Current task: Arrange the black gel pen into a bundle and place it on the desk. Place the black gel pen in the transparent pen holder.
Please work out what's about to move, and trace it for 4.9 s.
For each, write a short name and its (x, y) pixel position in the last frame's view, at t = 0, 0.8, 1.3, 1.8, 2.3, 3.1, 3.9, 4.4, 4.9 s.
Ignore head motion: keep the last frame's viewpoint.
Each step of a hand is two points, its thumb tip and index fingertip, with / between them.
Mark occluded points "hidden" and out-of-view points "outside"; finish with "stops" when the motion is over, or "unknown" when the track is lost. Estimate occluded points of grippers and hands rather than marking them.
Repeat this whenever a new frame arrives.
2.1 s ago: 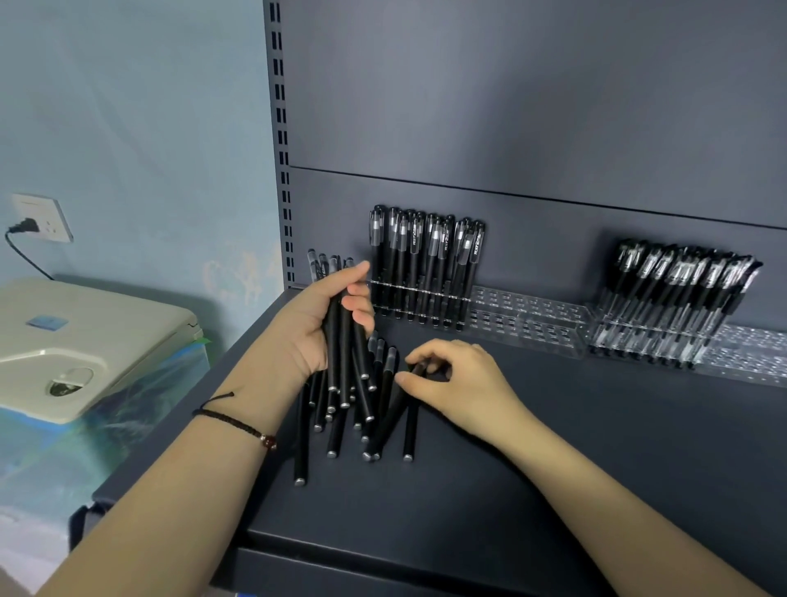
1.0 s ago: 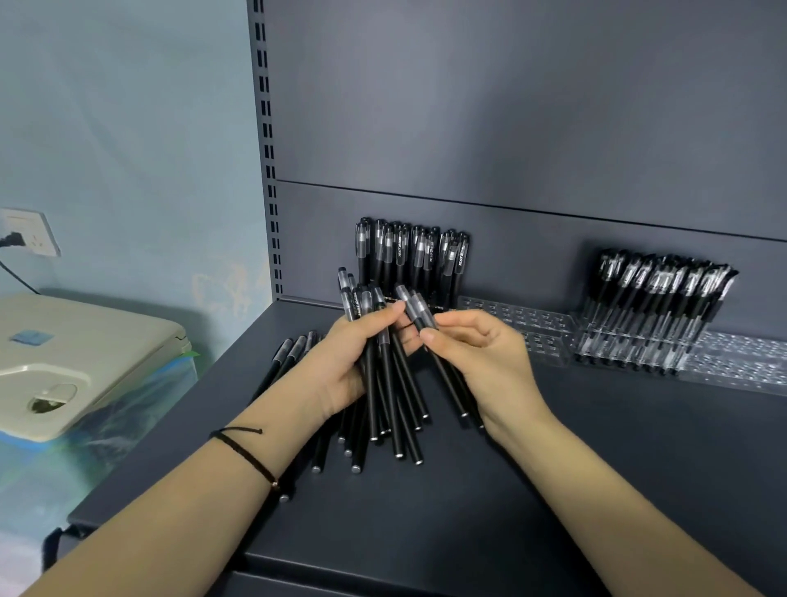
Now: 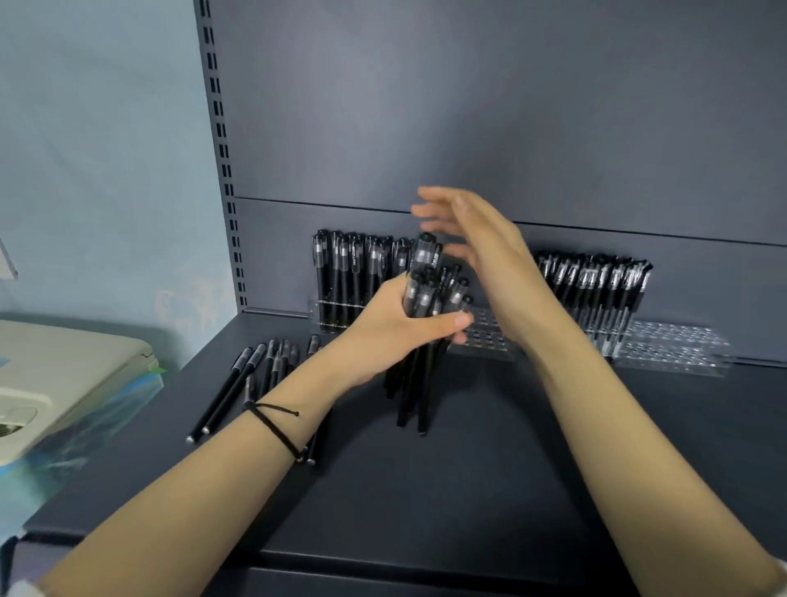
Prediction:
bundle of black gel pens: (424, 335) (430, 361) (389, 311) (389, 343) (383, 338) (357, 317) (362, 322) (371, 325) (368, 330)
black gel pen: hidden hidden hidden hidden hidden (452, 237) (423, 286) hidden hidden
black gel pen: hidden hidden hidden hidden hidden hidden hidden (393, 302) (444, 256)
left hand: (463, 315)/(456, 309) (468, 366)/(462, 355) (420, 289)/(426, 295) (425, 334)/(430, 325) (417, 324)/(424, 318) (385, 293)/(386, 293) (390, 300)/(394, 298) (399, 302)/(406, 296) (397, 308)/(395, 297)
right hand: (453, 198)/(415, 199) (397, 266)/(379, 285) (458, 258)/(449, 260) (415, 300)/(419, 306) (418, 301)/(418, 301) (461, 223)/(461, 220) (430, 277)/(428, 267) (391, 270)/(394, 279) (452, 214)/(464, 220)

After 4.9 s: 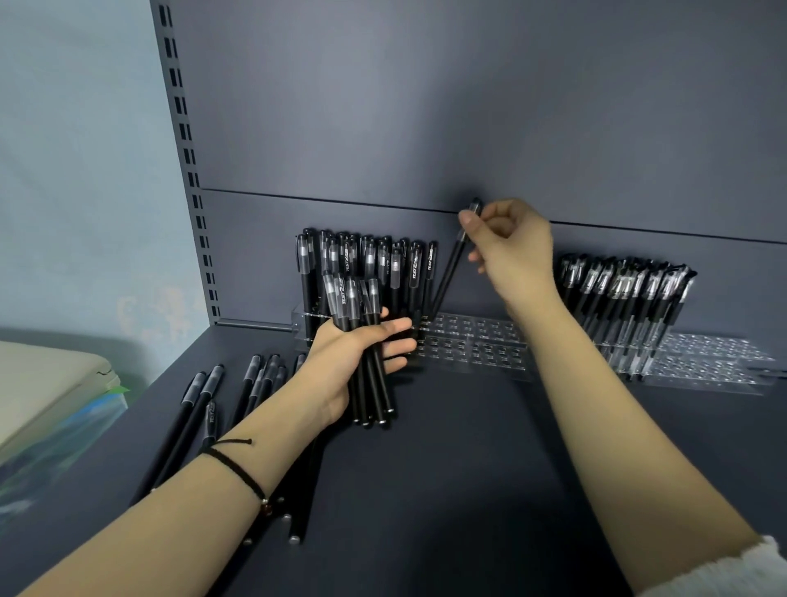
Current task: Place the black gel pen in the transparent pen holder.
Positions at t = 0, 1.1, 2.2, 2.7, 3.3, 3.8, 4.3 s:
black gel pen: (454, 261) (434, 290) hidden hidden hidden hidden hidden
black gel pen: hidden hidden (437, 267) (422, 301) hidden hidden hidden
black gel pen: hidden hidden hidden hidden (392, 342) (470, 251) (457, 260)
left hand: (399, 324)/(396, 309) (408, 331)/(410, 323) (387, 308)/(391, 299) (385, 307)/(389, 304) (396, 313)/(405, 319) (381, 316)/(388, 322) (393, 306)/(392, 304)
right hand: (465, 210)/(479, 218) (428, 252)/(446, 253) (450, 208)/(457, 213) (416, 259)/(425, 254) (396, 285)/(396, 309) (493, 224)/(507, 217) (467, 230)/(477, 224)

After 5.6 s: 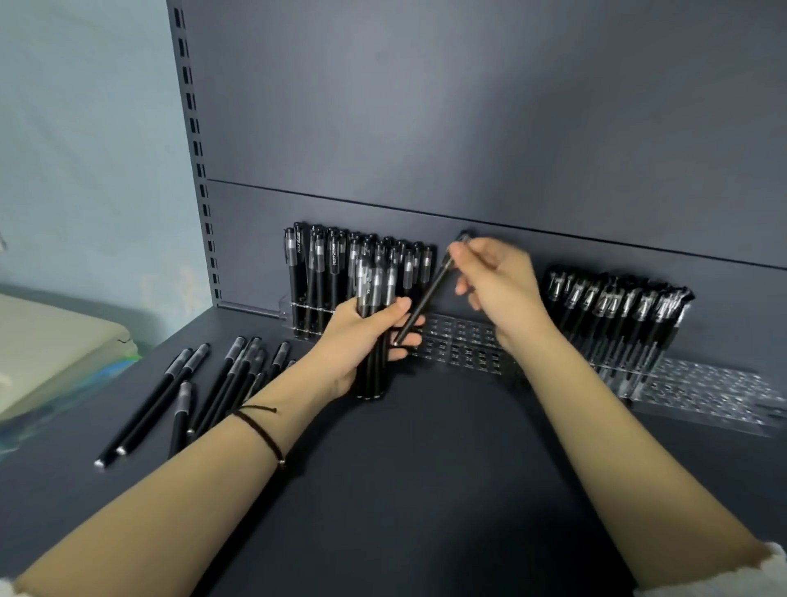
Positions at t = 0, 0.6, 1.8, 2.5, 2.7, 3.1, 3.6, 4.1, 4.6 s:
bundle of black gel pens: (374, 321) (364, 331) (366, 334) (371, 337) (372, 335) (378, 340) (364, 335) (369, 331) (383, 329)
black gel pen: (432, 289) (422, 302) hidden hidden hidden hidden hidden hidden hidden
black gel pen: hidden hidden hidden (400, 309) (399, 313) (442, 261) (460, 269) (432, 300) hidden
left hand: (409, 300)/(413, 307) (380, 295)/(379, 303) (384, 294)/(337, 287) (404, 297)/(411, 300) (401, 293)/(414, 294) (394, 286)/(412, 300) (380, 293)/(377, 302) (395, 280)/(393, 291) (409, 291)/(420, 295)
right hand: (453, 244)/(451, 256) (427, 263)/(427, 264) (457, 224)/(454, 228) (408, 260)/(412, 276) (408, 271)/(404, 275) (470, 210)/(470, 215) (476, 227)/(484, 224) (435, 263)/(440, 265) (411, 256)/(415, 272)

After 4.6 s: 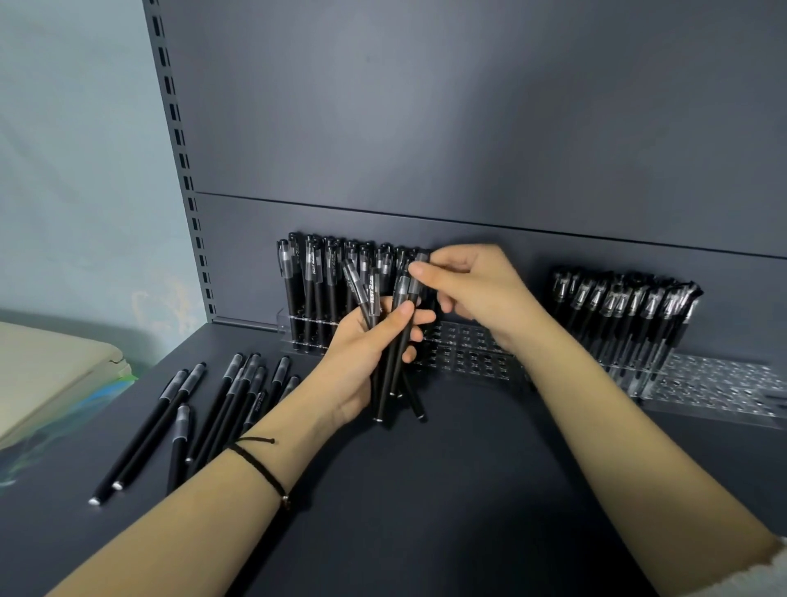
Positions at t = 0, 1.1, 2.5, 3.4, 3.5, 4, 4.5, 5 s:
bundle of black gel pens: (386, 341) (382, 350) (384, 350) (388, 352) (392, 357) (395, 363) (394, 360) hidden
black gel pen: (407, 322) (444, 295) hidden hidden hidden hidden hidden hidden
black gel pen: hidden hidden hidden (424, 317) (454, 277) (468, 287) (451, 311) hidden
left hand: (412, 300)/(423, 303) (399, 314)/(387, 318) (404, 311)/(399, 318) (414, 305)/(424, 313) (415, 309)/(424, 325) (406, 311)/(414, 330) (408, 326)/(418, 327) (433, 312)/(451, 315)
right hand: (412, 264)/(417, 280) (443, 257)/(447, 242) (429, 302)/(446, 311) (432, 280)/(433, 286) (478, 235)/(484, 238) (469, 256)/(474, 253) (444, 286)/(457, 283) (439, 267)/(430, 275)

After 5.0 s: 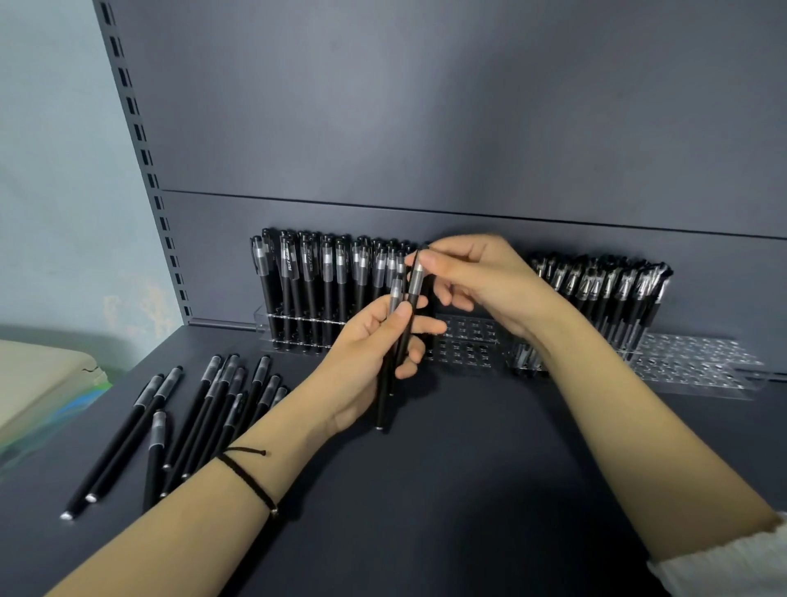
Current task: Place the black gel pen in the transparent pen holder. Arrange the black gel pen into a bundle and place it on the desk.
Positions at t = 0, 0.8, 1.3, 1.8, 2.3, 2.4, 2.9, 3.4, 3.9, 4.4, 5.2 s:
black gel pen: (407, 322) (454, 271) (441, 294) hidden hidden hidden hidden hidden hidden hidden hidden
black gel pen: (387, 353) (375, 359) (379, 359) (396, 328) (453, 273) (452, 279) (442, 308) hidden hidden hidden hidden
black gel pen: hidden hidden hidden hidden hidden hidden hidden (260, 458) (269, 456) (239, 334) (195, 362)
black gel pen: hidden hidden hidden hidden hidden hidden hidden (246, 473) (246, 473) (246, 473) (205, 396)
left hand: (411, 303)/(430, 305) (383, 300)/(407, 325) (391, 324)/(410, 332) (406, 302)/(428, 312) (429, 389)/(406, 364) (427, 390)/(404, 366) (407, 377)/(386, 351) (205, 392)/(240, 351) (236, 351)/(249, 338) (241, 344)/(259, 365) (217, 333)/(237, 354)
right hand: (416, 258)/(407, 266) (469, 224)/(473, 226) (459, 234)/(447, 252) (408, 260)/(405, 263) (470, 214)/(475, 215) (463, 219)/(467, 222) (430, 296)/(470, 317) (301, 407)/(319, 381) (263, 432)/(291, 428) (252, 299)/(251, 308) (259, 360)/(264, 366)

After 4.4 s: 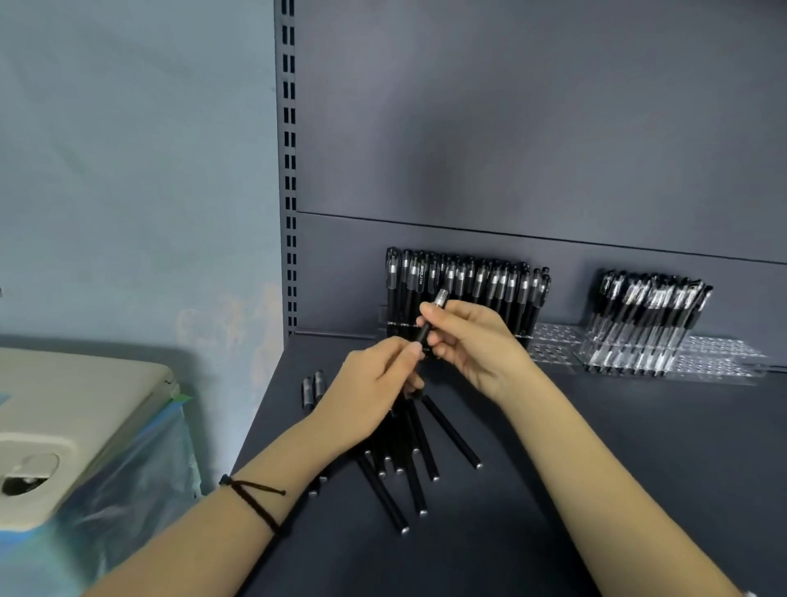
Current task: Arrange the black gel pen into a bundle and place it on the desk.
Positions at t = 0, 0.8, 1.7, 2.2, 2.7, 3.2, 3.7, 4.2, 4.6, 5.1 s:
black gel pen: (421, 337) (366, 363) hidden hidden hidden hidden hidden hidden hidden hidden
black gel pen: (444, 423) (432, 385) hidden hidden hidden hidden hidden hidden hidden hidden
bundle of black gel pens: hidden hidden (343, 339) (367, 352) (389, 366) (408, 351) (330, 323) (320, 338) (341, 346) (362, 358)
small bunch of black gel pens: hidden hidden (459, 420) (457, 422) (427, 358) hidden hidden hidden hidden hidden
small bunch of black gel pens: hidden hidden hidden hidden hidden hidden (396, 419) (419, 411) (440, 405) (404, 368)
left hand: (415, 346)/(425, 363) (375, 338)/(396, 356) (350, 321)/(362, 338) (382, 341)/(391, 356) (408, 346)/(428, 360) (427, 349)/(429, 371) (356, 313)/(353, 324) (334, 315)/(342, 331) (359, 321)/(364, 340) (379, 330)/(393, 338)
right hand: (419, 308)/(419, 316) (417, 360)/(422, 366) (417, 413)/(435, 390) (426, 409)/(455, 389) (419, 321)/(426, 319) (432, 302)/(463, 258) (406, 337)/(407, 341) (400, 419)/(414, 396) (417, 409)/(453, 390) (393, 355)/(393, 373)

